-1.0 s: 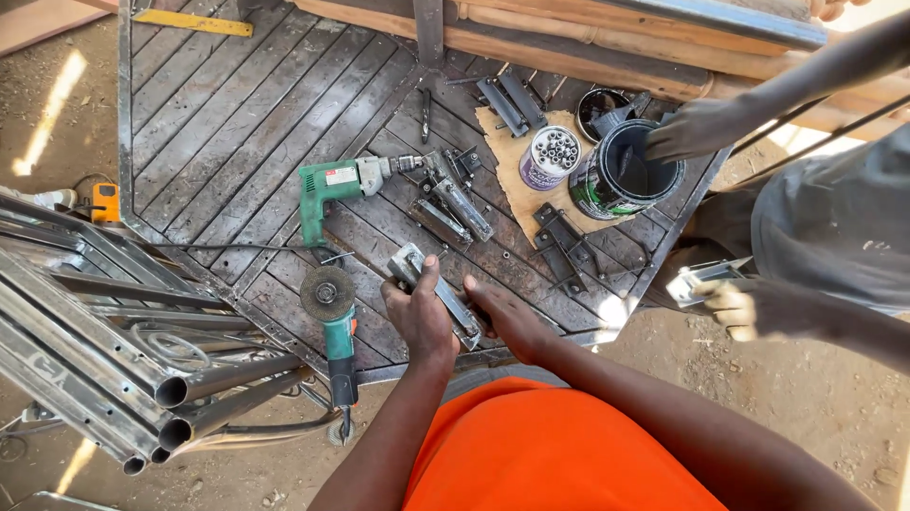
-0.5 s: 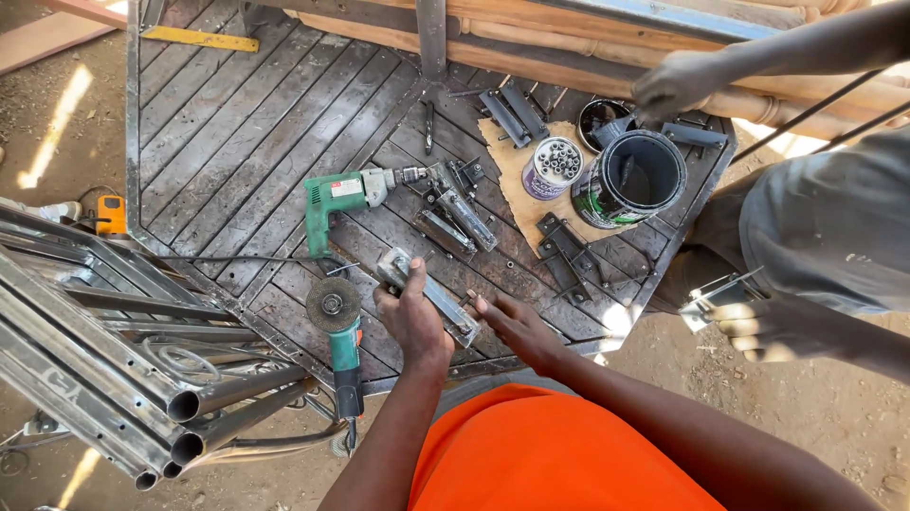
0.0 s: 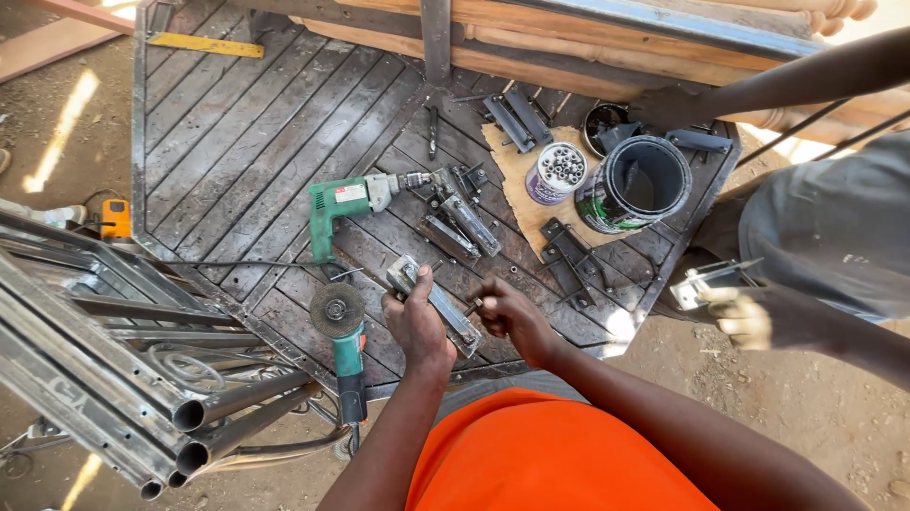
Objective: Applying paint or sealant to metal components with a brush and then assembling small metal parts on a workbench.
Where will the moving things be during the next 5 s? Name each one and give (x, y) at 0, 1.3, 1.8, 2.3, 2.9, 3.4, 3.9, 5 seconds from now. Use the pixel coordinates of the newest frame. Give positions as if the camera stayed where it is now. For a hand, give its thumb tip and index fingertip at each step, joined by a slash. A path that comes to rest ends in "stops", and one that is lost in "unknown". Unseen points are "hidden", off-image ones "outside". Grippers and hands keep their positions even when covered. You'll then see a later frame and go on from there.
metal channel bracket with bolts: (437, 307) (443, 355) (451, 354) (471, 350) (517, 297) (543, 267) (557, 288) (557, 288)
metal channel bracket with bolts: (469, 223) (469, 223) (469, 223) (469, 223) (469, 223) (469, 223) (464, 221) (467, 305)
left hand: (424, 273)/(406, 289) (428, 330)/(418, 326) (434, 328)/(415, 337) (445, 331)/(449, 335) (503, 284)/(513, 296) (503, 315)/(491, 330) (445, 354)/(459, 361) (479, 295)/(469, 314)
right hand: (485, 299)/(474, 296) (511, 270)/(514, 275) (523, 258)/(511, 266) (566, 161)/(558, 154) (497, 334)/(494, 313) (544, 288)/(550, 273) (466, 229)/(477, 216) (489, 293)/(475, 298)

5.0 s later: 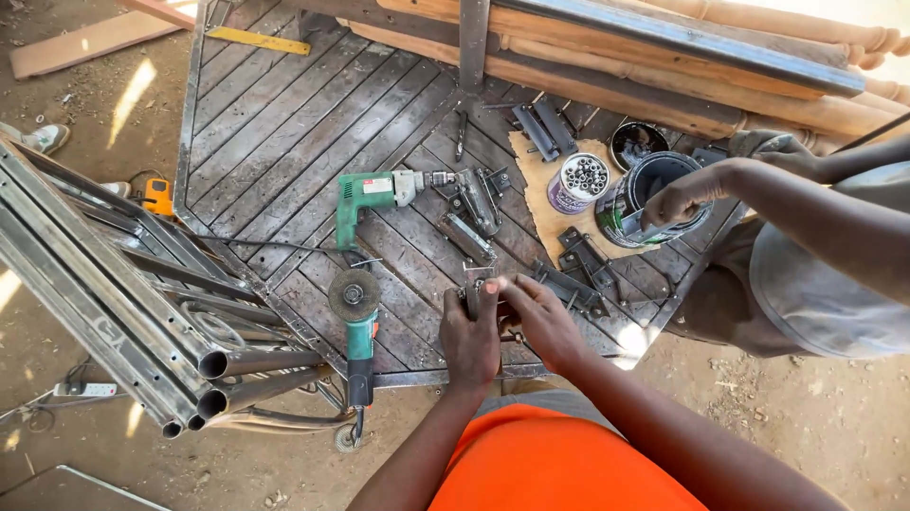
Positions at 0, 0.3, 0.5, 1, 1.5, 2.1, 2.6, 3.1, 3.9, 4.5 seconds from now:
left hand: (490, 280)/(479, 301) (491, 278)/(483, 302) (514, 289)/(492, 312) (523, 285)/(495, 306) (510, 284)/(483, 305) (516, 287)/(486, 306) (515, 281)/(486, 301) (522, 275)/(492, 295) (481, 246)/(465, 275) (489, 247)/(468, 279)
right hand: (500, 283)/(486, 288) (510, 278)/(481, 284) (508, 293)/(490, 277) (529, 284)/(503, 270) (515, 333)/(502, 284) (521, 322)/(505, 278) (523, 292)/(503, 271) (535, 275)/(506, 267) (509, 300)/(487, 306) (509, 295)/(479, 299)

